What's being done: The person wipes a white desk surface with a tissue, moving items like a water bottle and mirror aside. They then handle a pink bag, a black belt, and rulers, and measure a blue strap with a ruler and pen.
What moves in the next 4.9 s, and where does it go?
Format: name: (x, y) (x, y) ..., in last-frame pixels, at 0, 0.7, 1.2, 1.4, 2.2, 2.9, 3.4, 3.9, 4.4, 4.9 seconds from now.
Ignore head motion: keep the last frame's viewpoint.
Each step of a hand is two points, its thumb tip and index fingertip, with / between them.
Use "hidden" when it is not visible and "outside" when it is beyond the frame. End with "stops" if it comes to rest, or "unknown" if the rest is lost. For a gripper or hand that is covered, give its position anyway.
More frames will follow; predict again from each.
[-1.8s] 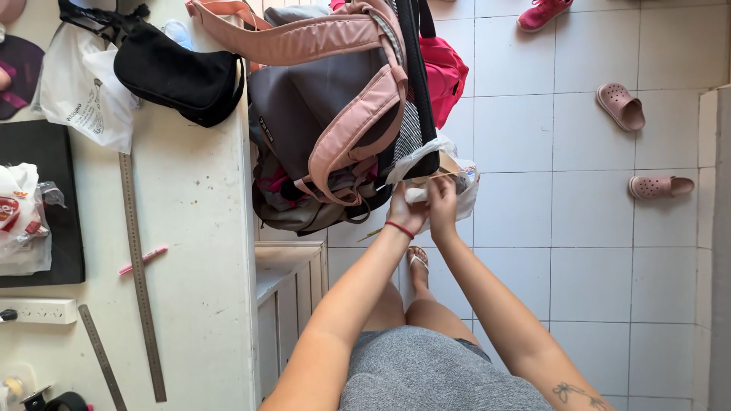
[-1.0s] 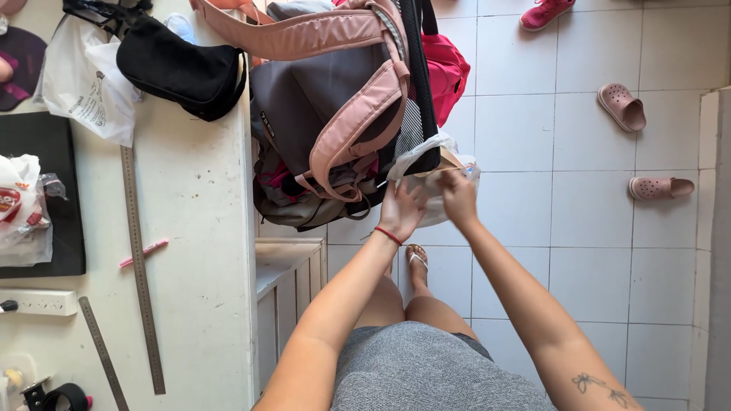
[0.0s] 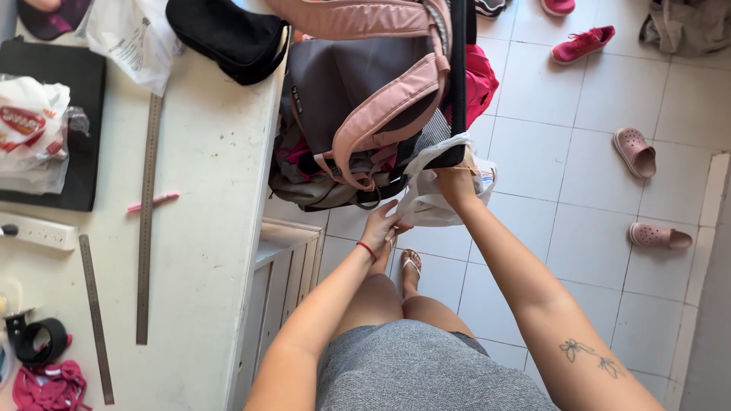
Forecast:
clear wrapper with red logo: (27, 126) (27, 126) (27, 126) (27, 126) (22, 125) outside outside outside outside (160, 228)
white paper tissue: hidden hidden hidden hidden (30, 111) outside (78, 193) (179, 210) (200, 211) (200, 211)
left hand: (401, 214)/(395, 201) (347, 240)/(385, 233) (150, 255)/(173, 233) (81, 268)/(103, 248) (11, 225)/(30, 223) outside outside outside outside/(14, 293) (258, 231)/(243, 223)
right hand: (441, 157)/(442, 157) (354, 263)/(349, 241) (180, 194)/(178, 182) (107, 191)/(105, 185) outside/(10, 85) outside outside (162, 180)/(158, 169) (152, 200)/(157, 176) (262, 203)/(253, 188)

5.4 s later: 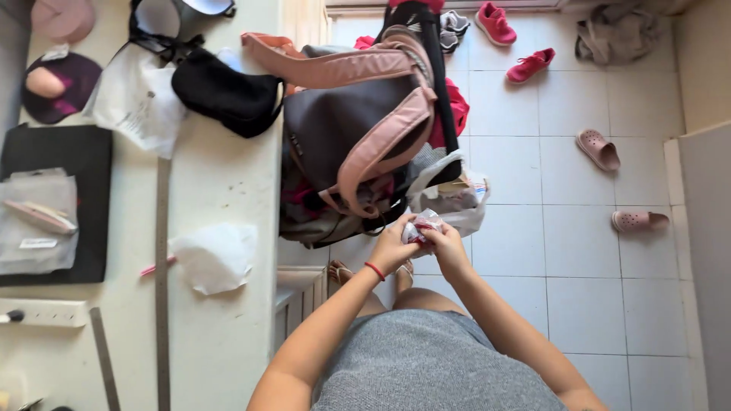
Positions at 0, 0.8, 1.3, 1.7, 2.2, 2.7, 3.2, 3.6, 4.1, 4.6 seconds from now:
white plastic trash bag: (455, 200) (440, 215) (443, 231) (427, 236) (416, 248) (438, 236) (449, 210) (449, 212) (452, 214) (446, 212)
clear wrapper with red logo: (423, 228) (433, 210) (437, 204) (426, 230) (426, 230) (426, 230) (426, 230) (426, 230) hidden hidden
left hand: (419, 242)/(417, 214) (436, 260)/(433, 253) (432, 275)/(435, 269) (430, 272)/(433, 268) (442, 306)/(447, 302) (463, 291)/(465, 283) (461, 262)/(464, 243) (457, 245)/(460, 231) (435, 174)/(426, 174) (417, 180)/(410, 176)
right hand: (420, 229)/(418, 221) (437, 194)/(442, 195) (415, 216)/(428, 205) (425, 209)/(429, 189) (453, 181)/(458, 174) (447, 189)/(438, 185) (453, 137)/(441, 124) (451, 173)/(460, 158) (441, 143)/(447, 143) (441, 146)/(443, 133)

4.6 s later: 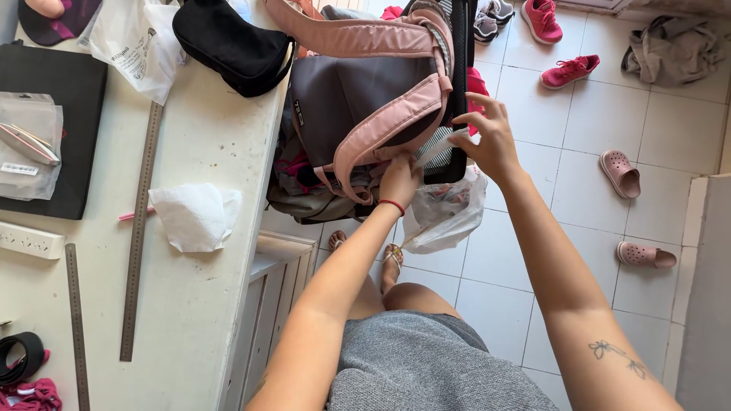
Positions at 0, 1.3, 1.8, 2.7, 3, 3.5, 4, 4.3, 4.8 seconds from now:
white plastic trash bag: (443, 209) (442, 194) stops
black office chair loaded with backpacks: (369, 114) (369, 114) (369, 114) (369, 114) (369, 114) (384, 95) (400, 92) (425, 90) (489, 66)
long steel ruler: (139, 228) (139, 228) (152, 227) (168, 250) (156, 249) (151, 253) stops
left hand: (419, 169)/(412, 163) (160, 292)/(148, 285) (131, 280)/(104, 281) (113, 323)/(93, 325) (98, 304)/(74, 304) (185, 229)/(174, 220) (335, 202)/(342, 214) (373, 191)/(381, 197) (380, 199)/(380, 199)
right hand: (450, 136)/(455, 121) (207, 225)/(202, 208) (134, 253)/(124, 232) (228, 131)/(221, 125) (367, 76)/(385, 76) (441, 67)/(453, 86) (460, 47)/(485, 72) (497, 37)/(518, 56) (572, 0)/(579, 5)

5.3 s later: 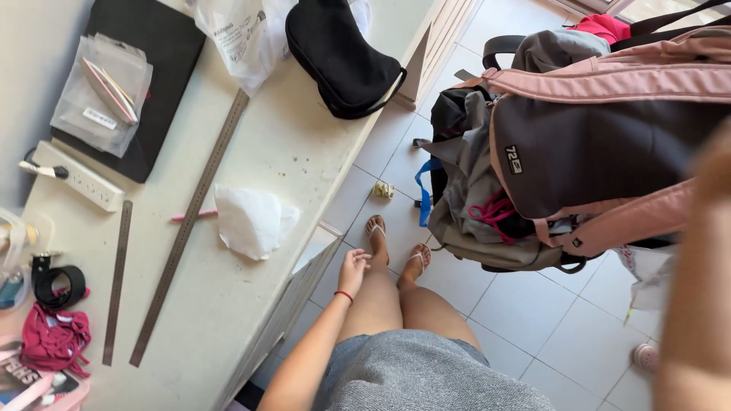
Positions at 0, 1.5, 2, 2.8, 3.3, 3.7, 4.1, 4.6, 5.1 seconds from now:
blue strap: (424, 192) (389, 195) (396, 247) (378, 268) (300, 307) (230, 379) (153, 409) (153, 410) (184, 393)
small piece of white tape: hidden hidden hidden (483, 148) (342, 207) (212, 329) (192, 374) outside (168, 392)
left hand: (363, 263)/(363, 254) (382, 228)/(374, 199) (395, 295)/(381, 272) (306, 348)/(305, 362) (271, 369)/(271, 374) outside/(166, 406) outside outside (189, 409)/(173, 382)

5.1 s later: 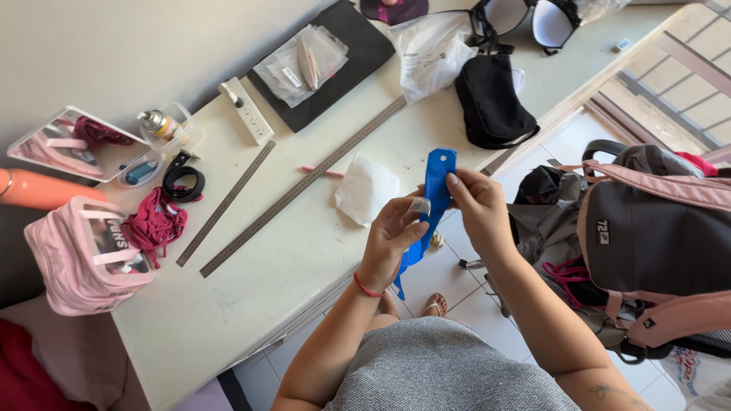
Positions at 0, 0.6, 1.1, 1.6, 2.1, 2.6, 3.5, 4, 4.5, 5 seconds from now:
blue strap: (432, 211) (521, 235) (589, 245) (729, 342) outside outside (512, 210) (412, 241) (375, 226) (317, 254)
small piece of white tape: (419, 207) (521, 219) (621, 263) outside outside hidden hidden hidden hidden hidden
left hand: (431, 224)/(426, 201) (520, 238)/(520, 212) (581, 258)/(585, 234) (715, 349)/(730, 333) outside outside (453, 160)/(441, 178) (255, 219)/(249, 237) (253, 215)/(253, 223) (404, 222)/(395, 212)
right hand: (448, 173)/(436, 167) (534, 222)/(540, 218) (624, 262)/(630, 262) outside outside outside (598, 310)/(596, 310) (576, 266)/(574, 264) (502, 215)/(506, 212) (393, 216)/(399, 210)

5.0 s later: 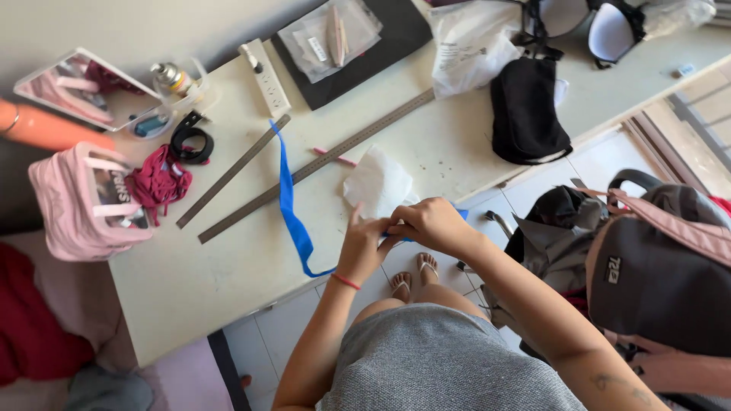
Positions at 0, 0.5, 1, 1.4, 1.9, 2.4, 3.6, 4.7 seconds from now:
blue strap: (306, 257) (331, 234) (325, 270) (300, 233) (280, 199) (268, 194) (268, 205) (281, 228)
left hand: (403, 237)/(395, 226) (342, 227)/(340, 240) (383, 205)/(367, 185) (400, 167)/(392, 156) (370, 149)/(370, 133) (353, 144)/(348, 145) (339, 149)/(331, 155) (262, 184)/(268, 191)
right hand: (392, 231)/(399, 225) (448, 180)/(448, 174) (431, 174)/(423, 165) (403, 155)/(401, 158) (381, 143)/(373, 143) (362, 153)/(353, 151) (335, 143)/(330, 147) (355, 132)/(349, 121)

